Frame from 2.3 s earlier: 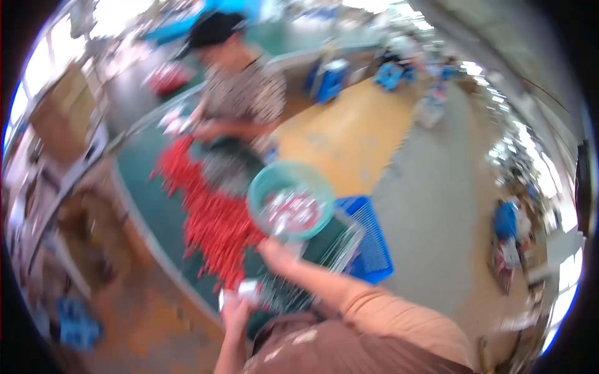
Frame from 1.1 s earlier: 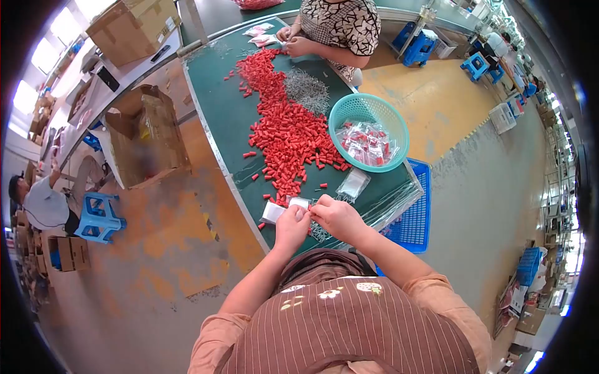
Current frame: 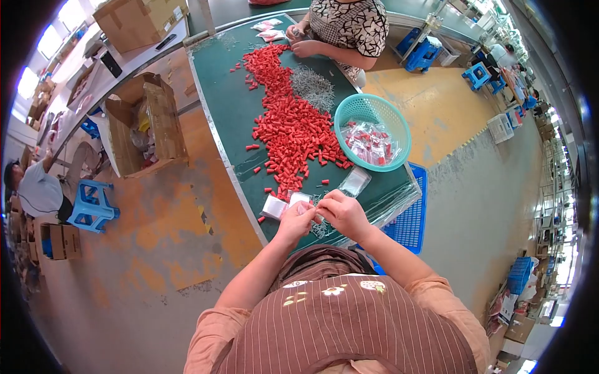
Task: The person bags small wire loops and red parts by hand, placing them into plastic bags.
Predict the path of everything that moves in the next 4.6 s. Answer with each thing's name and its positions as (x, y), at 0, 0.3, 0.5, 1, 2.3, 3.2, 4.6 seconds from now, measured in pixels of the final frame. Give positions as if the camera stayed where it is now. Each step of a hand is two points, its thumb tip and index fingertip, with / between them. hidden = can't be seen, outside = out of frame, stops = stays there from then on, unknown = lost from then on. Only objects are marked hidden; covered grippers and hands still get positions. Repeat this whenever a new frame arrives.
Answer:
right hand: (321, 212)/(323, 208) (322, 214)/(323, 209) (323, 213)/(322, 209) (326, 208)/(326, 201) (319, 213)/(319, 207) (323, 210)/(322, 213) (322, 219)/(322, 221)

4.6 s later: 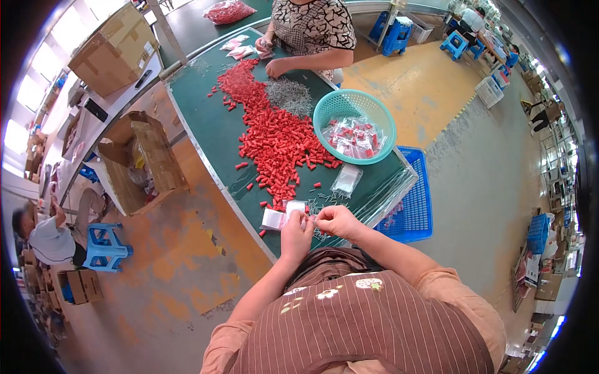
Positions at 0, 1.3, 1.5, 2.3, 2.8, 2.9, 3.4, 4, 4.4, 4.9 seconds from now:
small clear plastic bag: (310, 220) (318, 224) (321, 227) (325, 220) (329, 222) (332, 222) hidden hidden hidden hidden
left hand: (310, 219)/(304, 219) (322, 224)/(321, 226) (325, 228)/(322, 229) (320, 219)/(319, 218) (326, 222)/(326, 222) (330, 224)/(329, 224) (319, 219)/(323, 219) (328, 223)/(324, 233) (312, 212)/(318, 211) (319, 221)/(318, 219)
right hand: (316, 223)/(317, 225) (327, 228)/(325, 224) (330, 226)/(329, 225) (336, 218)/(333, 209) (336, 222)/(335, 214) (339, 223)/(337, 215) (412, 198)/(411, 190) (326, 223)/(325, 221) (336, 211)/(335, 209) (330, 213)/(326, 199)

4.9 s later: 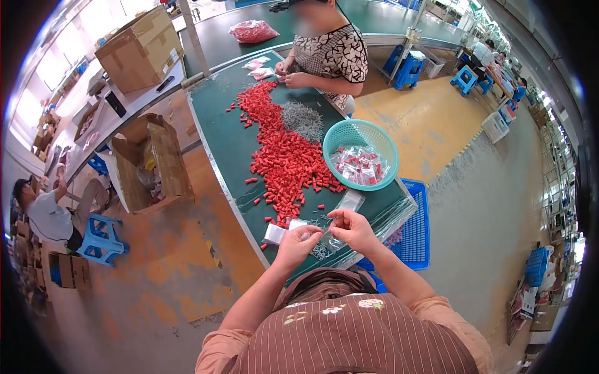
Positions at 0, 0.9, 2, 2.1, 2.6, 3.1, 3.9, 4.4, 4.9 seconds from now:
small clear plastic bag: (328, 238) (316, 239) (293, 240) (289, 239) (287, 241) (291, 240) (307, 236) (307, 236) (301, 234)
left hand: (320, 237)/(320, 235) (321, 240)/(318, 241) (293, 240)/(292, 243) (287, 240)/(285, 243) (287, 240)/(286, 243) (295, 240)/(292, 241) (311, 237)/(306, 239) (312, 237)/(307, 238) (296, 233)/(295, 236)
right hand: (331, 230)/(329, 217) (323, 238)/(326, 236) (315, 222)/(314, 218) (315, 224)/(314, 217) (318, 231)/(318, 229) (324, 226)/(323, 225) (320, 236)/(319, 235) (320, 233)/(315, 230) (325, 212)/(321, 205)

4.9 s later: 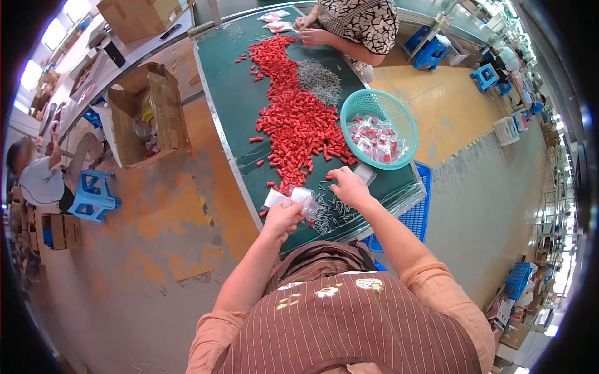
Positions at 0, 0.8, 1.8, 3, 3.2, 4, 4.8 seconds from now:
small clear plastic bag: (307, 208) (286, 203) (307, 199) (316, 209) (320, 208) (331, 206) hidden
small red plastic cap: (328, 178) hidden (311, 198) hidden hidden hidden hidden
left hand: (302, 206)/(301, 209) (289, 200)/(288, 203) (305, 201)/(302, 202) (320, 211)/(321, 211) (322, 210)/(322, 209) (329, 207)/(329, 207) (326, 204)/(331, 203)
right hand: (335, 186)/(332, 177) (315, 171)/(313, 168) (324, 201)/(321, 195) (326, 211)/(325, 208) (329, 209)/(327, 202) (338, 207)/(340, 198) (399, 210)/(399, 203)

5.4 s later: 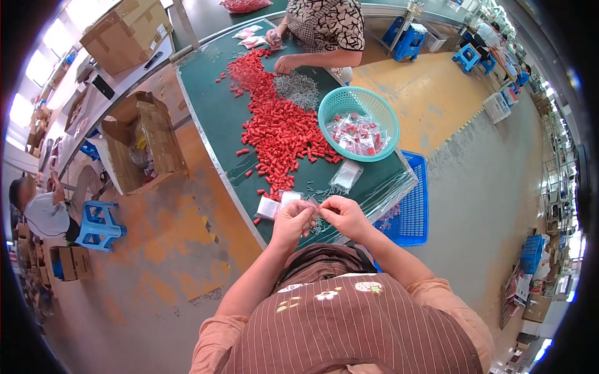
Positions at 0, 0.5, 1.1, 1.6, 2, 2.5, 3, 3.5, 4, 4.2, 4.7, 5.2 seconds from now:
small clear plastic bag: (314, 208) (318, 205) (320, 214) (319, 216) (315, 208) (308, 205) (310, 206) (288, 212) (289, 212) (291, 211) (298, 213) (301, 213)
left hand: (311, 207)/(310, 207) (311, 209)/(311, 210) (311, 206)/(314, 205) (312, 213)/(312, 215) (312, 212)/(309, 214) (317, 213)/(311, 215) (309, 210)/(304, 213) (289, 208)/(289, 211) (286, 210)/(285, 212) (288, 211)/(287, 212) (296, 212)/(292, 212) (306, 215)/(302, 217)
right hand: (322, 213)/(322, 212) (324, 206)/(324, 207) (327, 205)/(322, 195) (323, 208)/(317, 199) (326, 193)/(327, 184) (317, 210)/(318, 210) (323, 213)/(322, 212) (318, 218)/(317, 209) (315, 205)/(314, 203) (320, 203)/(316, 201) (319, 206)/(314, 201) (314, 216)/(314, 215)

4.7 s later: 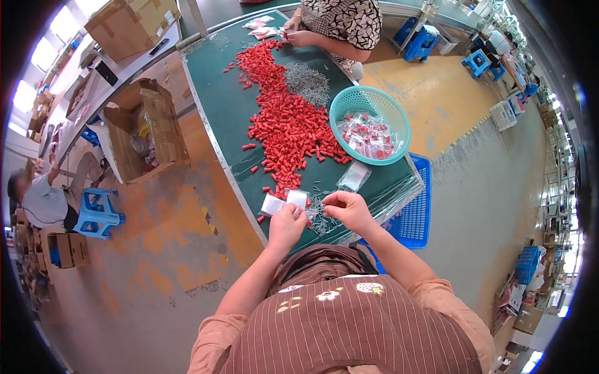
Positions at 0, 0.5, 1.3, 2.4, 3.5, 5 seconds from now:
small clear plastic bag: (305, 214) (309, 216) (296, 216) (283, 210) (306, 213) (313, 216)
pinch of small metal wire pieces: (322, 206) (313, 216) hidden hidden hidden hidden
left hand: (303, 213)/(298, 213) (313, 218)/(309, 219) (293, 212)/(289, 212) (285, 206)/(284, 209) (309, 211)/(305, 210) (318, 218)/(317, 220)
right hand: (327, 209)/(323, 204) (322, 220)/(322, 219) (312, 230)/(307, 227) (310, 191)/(311, 190) (315, 214)/(318, 210) (327, 224)/(324, 211)

